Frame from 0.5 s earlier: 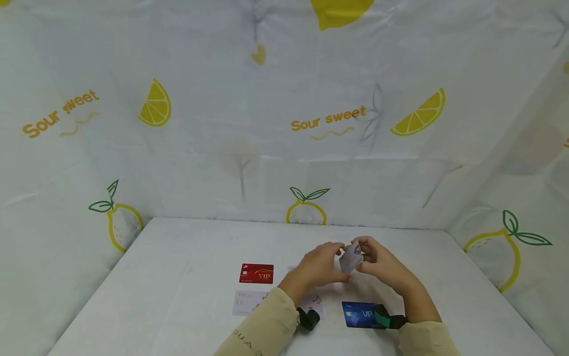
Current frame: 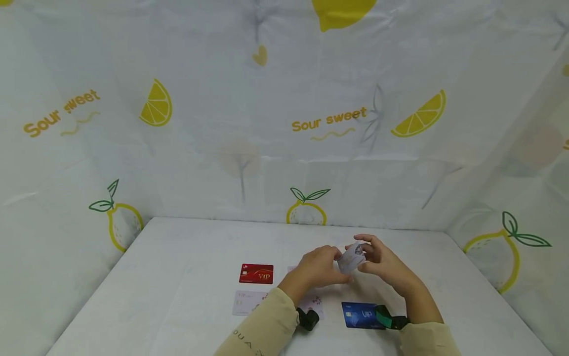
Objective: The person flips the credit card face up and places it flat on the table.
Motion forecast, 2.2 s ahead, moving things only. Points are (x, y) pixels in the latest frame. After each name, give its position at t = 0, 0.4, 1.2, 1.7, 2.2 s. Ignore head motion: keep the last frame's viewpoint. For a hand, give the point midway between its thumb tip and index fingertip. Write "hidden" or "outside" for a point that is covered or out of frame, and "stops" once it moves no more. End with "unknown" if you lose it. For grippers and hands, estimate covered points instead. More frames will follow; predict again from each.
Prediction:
pale lilac patterned card: (352, 259) (350, 264) (353, 272) (353, 276) (353, 277)
left hand: (354, 271) (350, 275) (348, 278) (345, 283) (345, 284)
right hand: (363, 253) (360, 262) (360, 276) (361, 280) (361, 282)

